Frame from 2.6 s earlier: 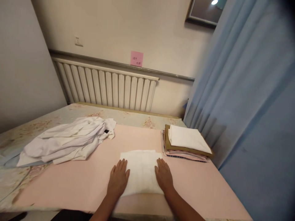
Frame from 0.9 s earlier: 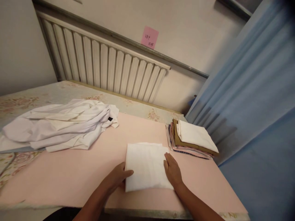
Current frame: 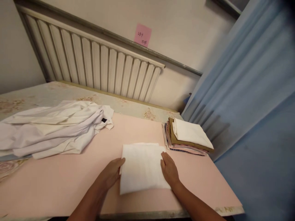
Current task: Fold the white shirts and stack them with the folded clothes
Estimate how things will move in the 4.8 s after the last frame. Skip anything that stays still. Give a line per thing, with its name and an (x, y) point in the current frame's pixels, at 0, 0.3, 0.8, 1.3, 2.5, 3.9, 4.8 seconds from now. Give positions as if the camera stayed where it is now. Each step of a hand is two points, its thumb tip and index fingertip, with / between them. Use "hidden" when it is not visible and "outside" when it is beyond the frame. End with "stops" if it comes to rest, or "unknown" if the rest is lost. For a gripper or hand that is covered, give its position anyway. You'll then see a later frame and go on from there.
left hand: (127, 158)/(131, 162) (128, 149)/(131, 152) (128, 153)/(130, 145) (130, 157)/(130, 152) stops

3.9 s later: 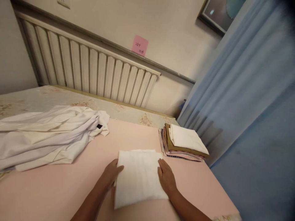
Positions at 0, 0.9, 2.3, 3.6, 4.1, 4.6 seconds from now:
folded white shirt: (139, 176) (139, 176) (143, 177) (191, 125) (189, 135) (187, 135)
left hand: (125, 166)/(125, 163) (125, 166)/(125, 162) (124, 179)/(122, 175) (183, 123)/(178, 119) (183, 132)/(179, 129) (180, 135)/(175, 132)
right hand: (160, 168)/(158, 160) (160, 168)/(159, 160) (172, 184)/(172, 190) (208, 128)/(204, 125) (204, 138)/(203, 136) (204, 137)/(203, 134)

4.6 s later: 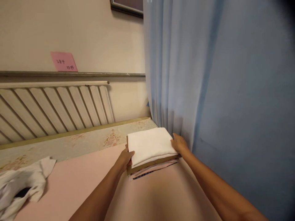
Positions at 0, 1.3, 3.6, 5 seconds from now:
off-white collared shirt: (8, 183) (8, 183) (27, 215) (87, 220)
left hand: (137, 151)/(135, 148) outside/(90, 212) outside/(28, 218) outside
right hand: (169, 138)/(168, 133) (145, 149)/(144, 143) outside outside

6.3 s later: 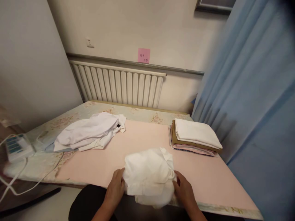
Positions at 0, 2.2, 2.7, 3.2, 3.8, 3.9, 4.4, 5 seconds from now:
off-white collared shirt: (149, 176) (153, 155) (148, 159) (148, 158) (150, 149) (150, 148) (152, 150) (152, 151)
left hand: (121, 180)/(125, 169) (143, 164)/(143, 167) (123, 168)/(128, 164) (128, 162)/(128, 164) (136, 154)/(137, 153) (136, 154)/(138, 153) (135, 157)/(138, 154) (135, 157)/(139, 154)

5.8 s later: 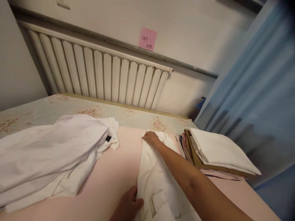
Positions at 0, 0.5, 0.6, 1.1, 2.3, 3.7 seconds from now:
off-white collared shirt: (159, 182) (159, 182) (159, 182) (160, 183) (150, 177) (158, 207)
left hand: (141, 202)/(145, 194) (141, 202)/(144, 195) (141, 202)/(144, 195) (139, 201)/(143, 198) (127, 188)/(130, 185) outside
right hand: (144, 137)/(145, 138) (152, 135)/(154, 134) (151, 135)/(153, 133) (144, 132)/(147, 132) (151, 132)/(151, 130) outside/(164, 212)

